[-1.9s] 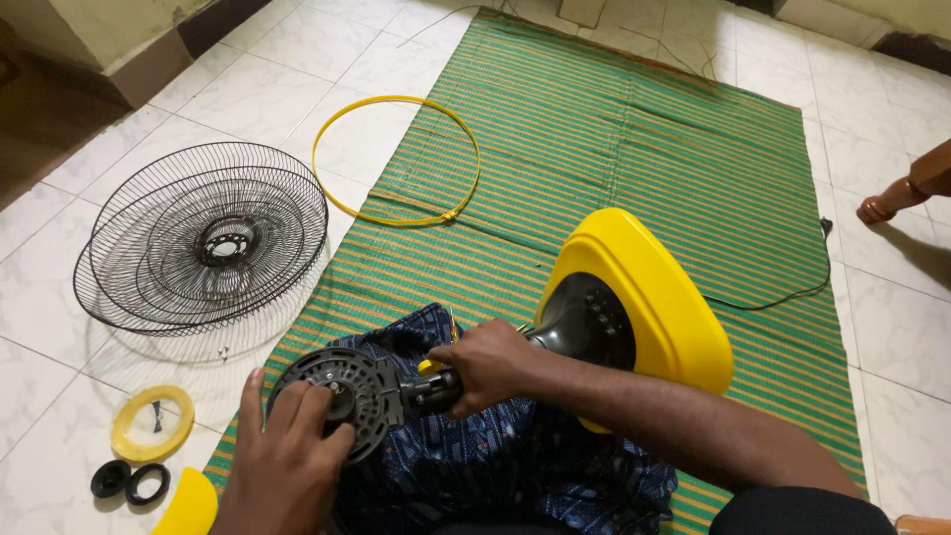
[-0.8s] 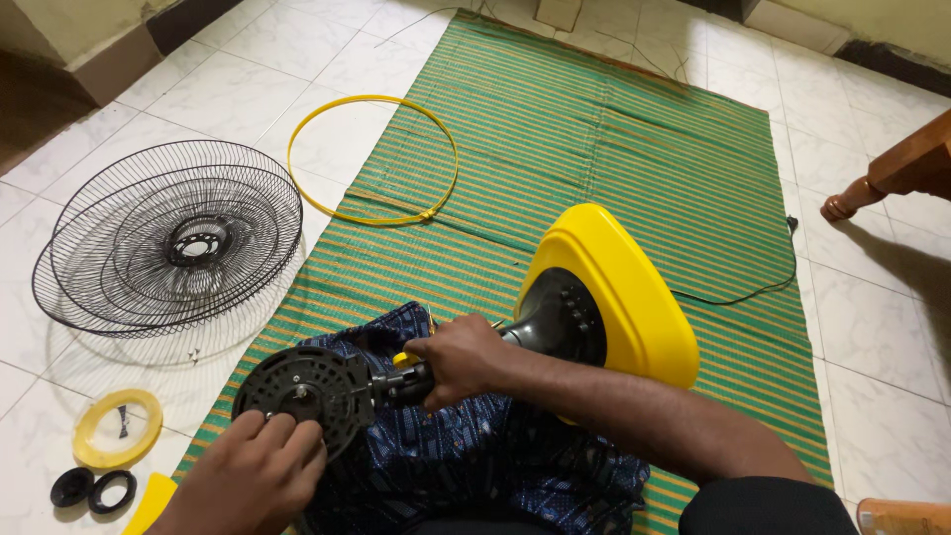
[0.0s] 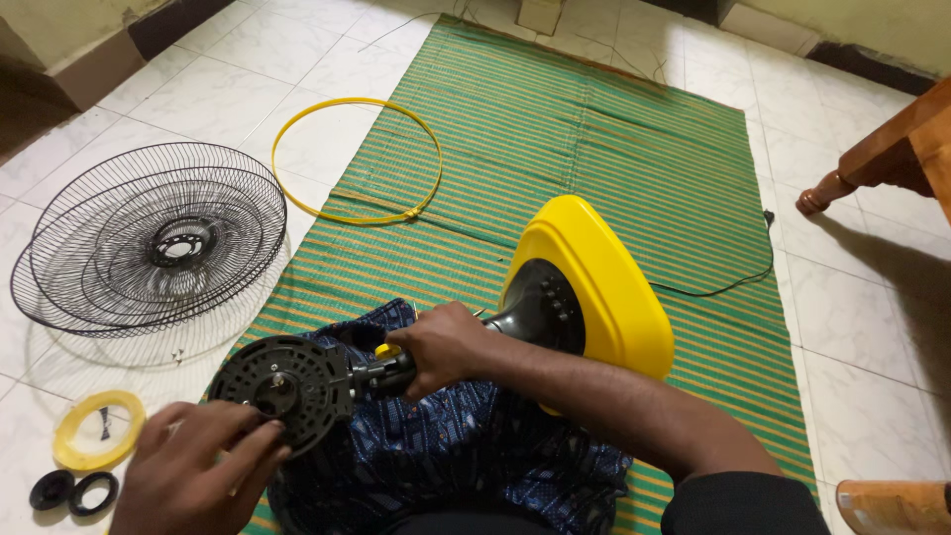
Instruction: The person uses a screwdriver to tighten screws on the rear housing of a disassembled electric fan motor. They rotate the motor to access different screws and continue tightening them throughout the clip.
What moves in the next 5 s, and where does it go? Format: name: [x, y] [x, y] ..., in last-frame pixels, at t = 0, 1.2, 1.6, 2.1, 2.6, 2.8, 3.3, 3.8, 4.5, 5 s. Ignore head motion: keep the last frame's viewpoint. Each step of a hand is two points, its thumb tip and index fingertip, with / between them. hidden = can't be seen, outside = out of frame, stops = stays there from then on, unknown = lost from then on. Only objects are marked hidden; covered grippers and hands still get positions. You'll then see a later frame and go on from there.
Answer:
black table fan body with yellow base: [510, 322] [486, 361] [514, 358] [510, 424] [482, 391] [493, 397] [497, 403] [491, 408] [487, 417] [488, 418]
black-handled screwdriver: hidden hidden hidden hidden [662, 383] [592, 400] [555, 396] [550, 386] [540, 402] [533, 404]
left hand: [282, 456]/[272, 424] [279, 467]/[177, 400] [330, 447]/[281, 340] [432, 397]/[461, 275] [380, 393]/[386, 268] [392, 399]/[402, 273] [402, 403]/[417, 277] [411, 401]/[426, 277] [413, 412]/[433, 282] [418, 409]/[438, 282]
right hand: [411, 401]/[399, 353] [388, 453]/[360, 385] [425, 427]/[408, 361] [487, 397]/[483, 360] [713, 403]/[713, 383] [627, 444]/[668, 416] [566, 440]/[597, 374] [560, 431]/[596, 366] [535, 429]/[574, 394] [565, 460]/[596, 430]

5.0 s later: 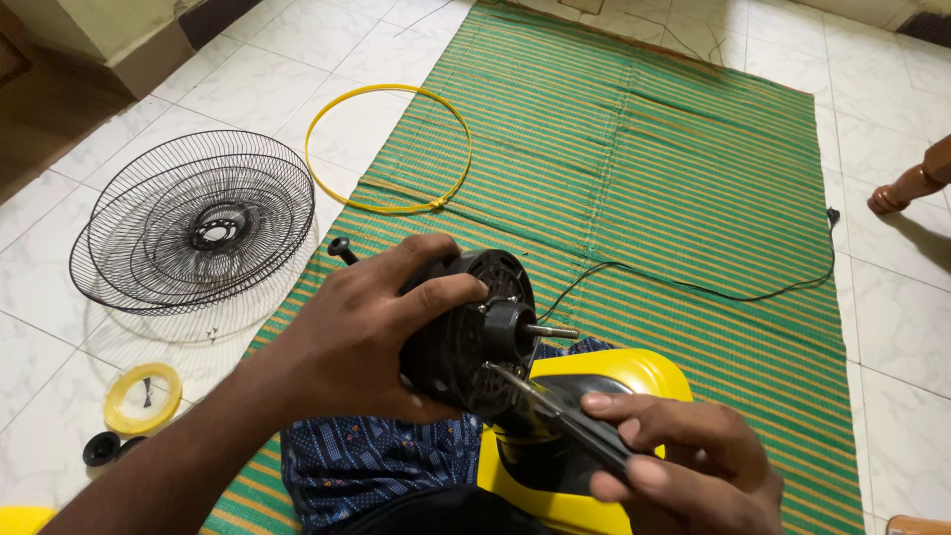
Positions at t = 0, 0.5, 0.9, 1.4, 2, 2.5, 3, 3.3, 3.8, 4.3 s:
black table fan body with yellow base: [526, 431] [518, 430] [512, 440] [505, 438] [501, 435] [501, 435] [507, 437] [505, 438] [503, 439] [502, 448]
black-handled screwdriver: [576, 425] [572, 423] [667, 365] [637, 350] [638, 346] [634, 343] [631, 347] [635, 352] [632, 348] [608, 345]
right hand: [608, 488]/[648, 464] [567, 445]/[591, 418] [531, 394]/[495, 353] [521, 399]/[499, 361] [528, 387]/[496, 352] [528, 387]/[500, 353] [526, 394]/[504, 360] [531, 384]/[505, 353] [533, 376]/[507, 346] [509, 375]/[480, 356]

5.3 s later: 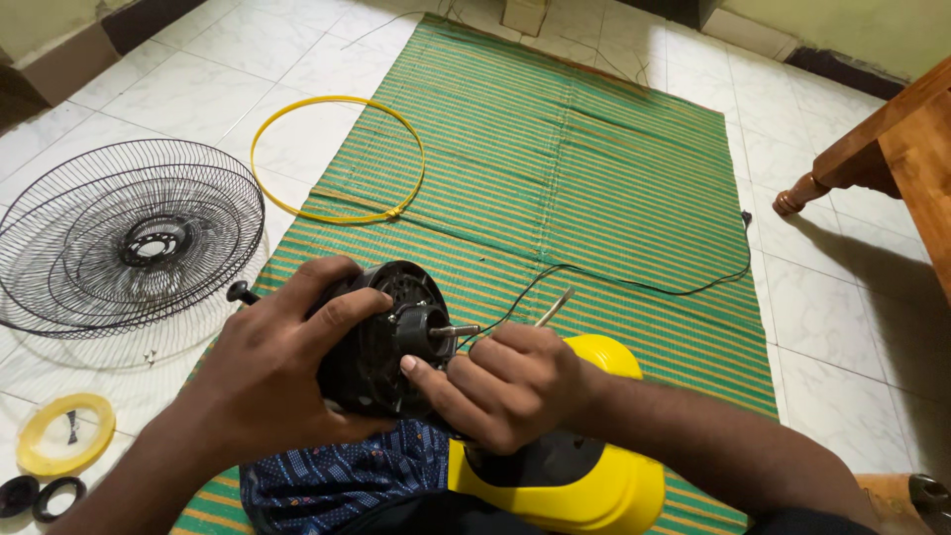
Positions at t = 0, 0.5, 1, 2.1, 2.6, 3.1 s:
black-handled screwdriver: [538, 325] [526, 319] [536, 326] [546, 327] [553, 341] [556, 335]
left hand: [387, 422]/[383, 294] [392, 417]/[390, 290] [394, 417]/[393, 298] [397, 417]/[403, 293] [405, 417]/[411, 297] [400, 418]/[413, 297]
right hand: [446, 373]/[413, 354] [437, 370]/[418, 360] [447, 374]/[420, 358] [452, 381]/[435, 361] [460, 378]/[443, 361] [461, 385]/[438, 359]

